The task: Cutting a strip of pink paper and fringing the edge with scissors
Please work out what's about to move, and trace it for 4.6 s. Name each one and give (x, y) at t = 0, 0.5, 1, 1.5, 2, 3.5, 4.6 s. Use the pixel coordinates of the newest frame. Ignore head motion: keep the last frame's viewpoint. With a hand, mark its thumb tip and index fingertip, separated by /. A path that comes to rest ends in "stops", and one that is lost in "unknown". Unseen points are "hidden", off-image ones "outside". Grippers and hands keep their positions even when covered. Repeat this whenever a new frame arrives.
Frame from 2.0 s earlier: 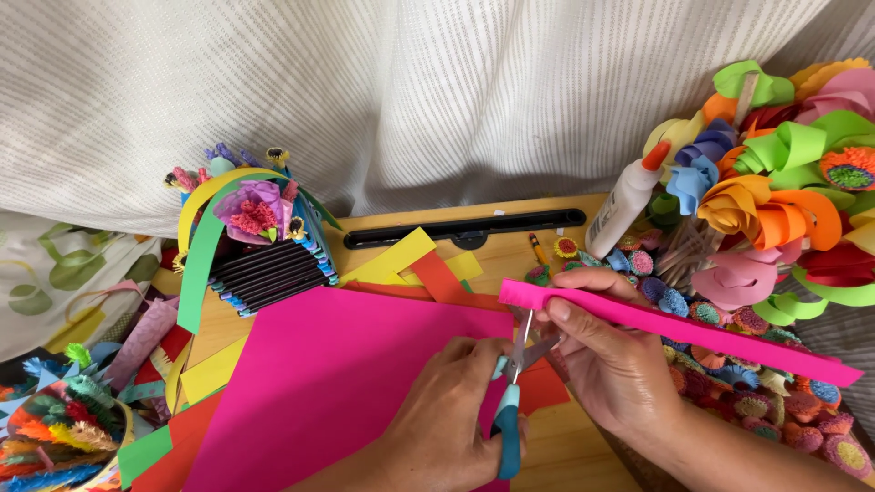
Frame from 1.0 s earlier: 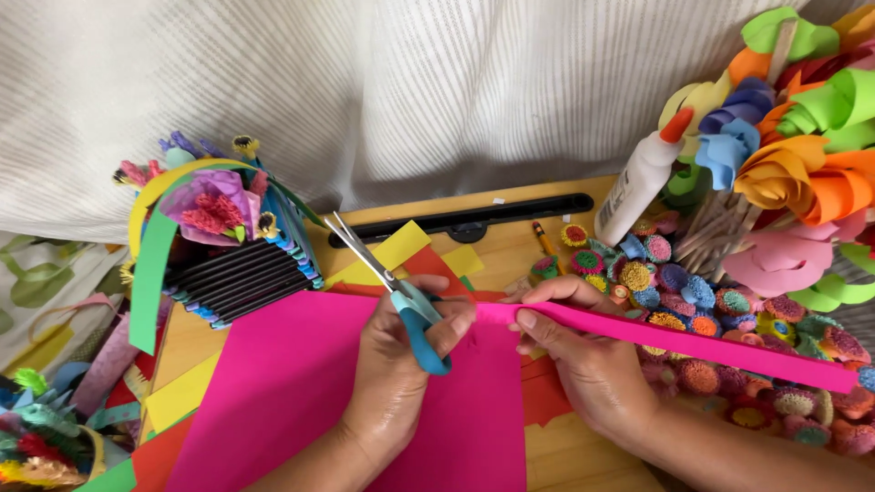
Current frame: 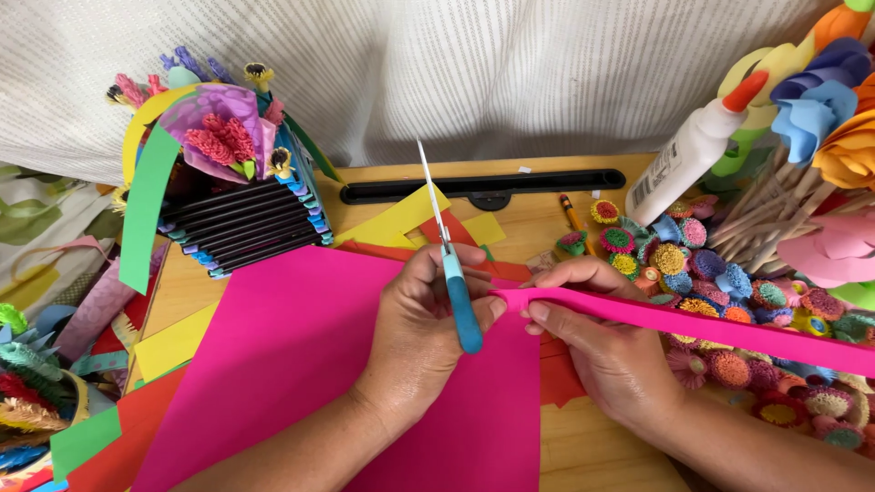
teal-handled scissors: (450, 254) (459, 258) (463, 259) (529, 333) (543, 353) (542, 346) (541, 345)
long pink paper strip: (684, 323) (676, 322) (676, 332) (786, 294) (799, 326) (758, 329) (760, 331)
left hand: (506, 307)/(482, 264) (509, 310)/(485, 267) (513, 314)/(490, 273) (554, 380)/(527, 327) (542, 399)/(541, 352) (552, 390)/(529, 355) (529, 395)/(523, 358)
right hand: (535, 309)/(544, 288) (533, 310)/(539, 291) (525, 316)/(534, 301) (637, 250)/(656, 232) (616, 282)/(635, 262) (590, 296)/(611, 277) (591, 297)/(611, 277)

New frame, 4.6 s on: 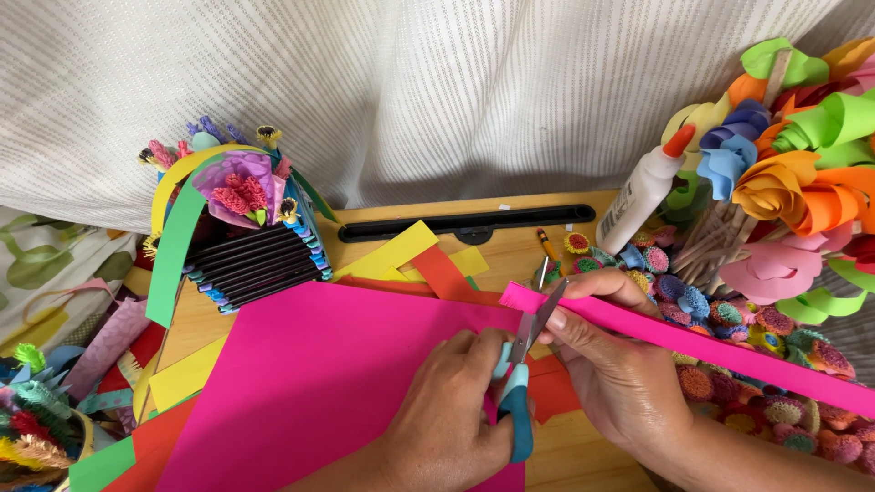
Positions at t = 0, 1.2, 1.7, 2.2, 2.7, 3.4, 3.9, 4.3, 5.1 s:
long pink paper strip: (690, 342) (690, 341) (691, 342) (707, 331) (707, 331) (706, 332) (705, 339) (692, 339) (670, 329)
left hand: (510, 411)/(503, 377) (496, 410)/(504, 378) (522, 412)/(501, 388) (530, 424)/(534, 358) (531, 424)/(533, 355) (534, 423)/(535, 362) (522, 413)/(522, 349) (525, 414)/(514, 380) (544, 415)/(519, 364)
right hand: (554, 319)/(569, 300) (555, 315)/(571, 299) (554, 316)/(570, 301) (578, 302)/(581, 289) (579, 302)/(581, 287) (577, 300)/(581, 288) (573, 315)/(578, 295) (563, 318)/(570, 297) (555, 319)/(559, 301)

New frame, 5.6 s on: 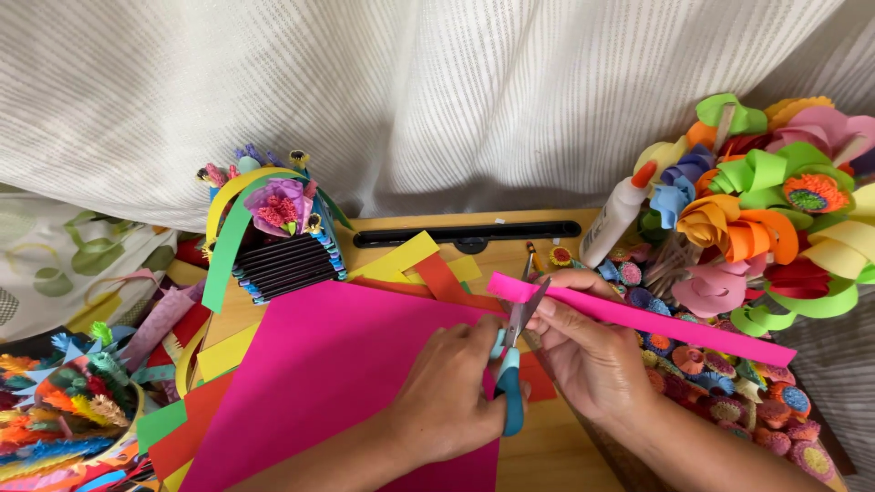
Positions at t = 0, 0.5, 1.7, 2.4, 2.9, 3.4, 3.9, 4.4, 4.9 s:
teal-handled scissors: (510, 347) (526, 328) (500, 314) stops
long pink paper strip: (637, 318) (676, 305) (632, 283) (634, 287) (637, 287) (629, 282) stops
left hand: (522, 391)/(501, 359) (533, 379)/(516, 348) (492, 367)/(482, 338) (484, 370)/(483, 343) (483, 368)/(484, 342) (486, 368)/(481, 346) stops
right hand: (540, 304)/(550, 289) (560, 283)/(572, 264) (527, 264)/(542, 251) stops

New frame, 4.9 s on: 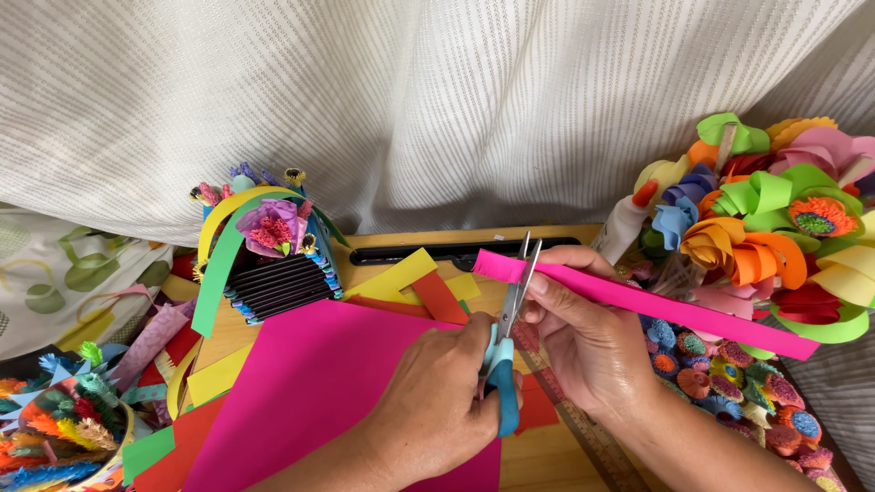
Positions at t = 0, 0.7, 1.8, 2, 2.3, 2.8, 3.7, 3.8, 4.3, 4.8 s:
long pink paper strip: (644, 303) (638, 299) (637, 300) (632, 299) (636, 300) (632, 297) stops

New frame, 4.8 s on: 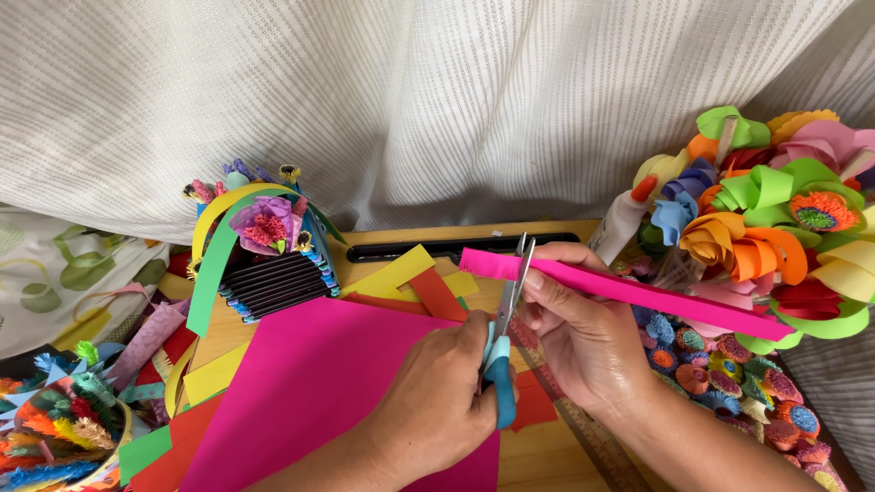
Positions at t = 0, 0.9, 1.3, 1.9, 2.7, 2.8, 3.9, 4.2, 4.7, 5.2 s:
long pink paper strip: (625, 291) (620, 291) (610, 288) (610, 291) (615, 291) (614, 291) (606, 287) stops

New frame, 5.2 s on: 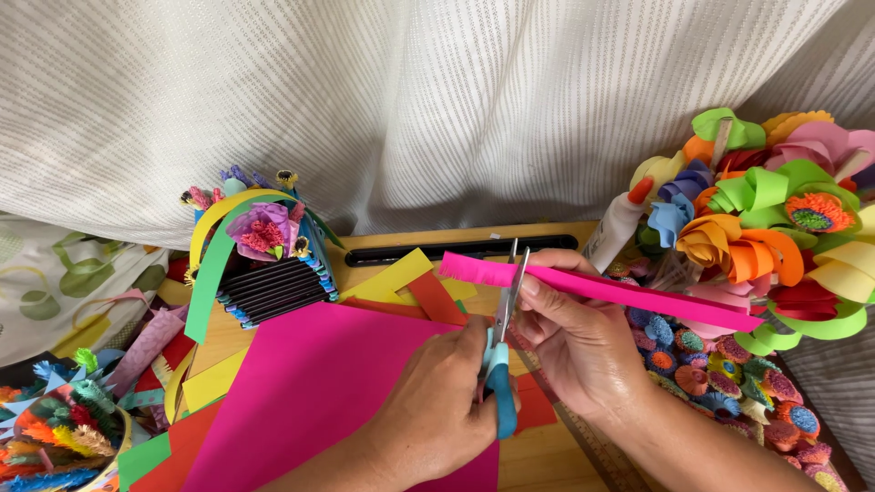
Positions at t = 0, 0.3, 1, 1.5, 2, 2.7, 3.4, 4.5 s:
long pink paper strip: (602, 290) (602, 290) (600, 285) (599, 285) (595, 290) (596, 284) (586, 282) (584, 283)

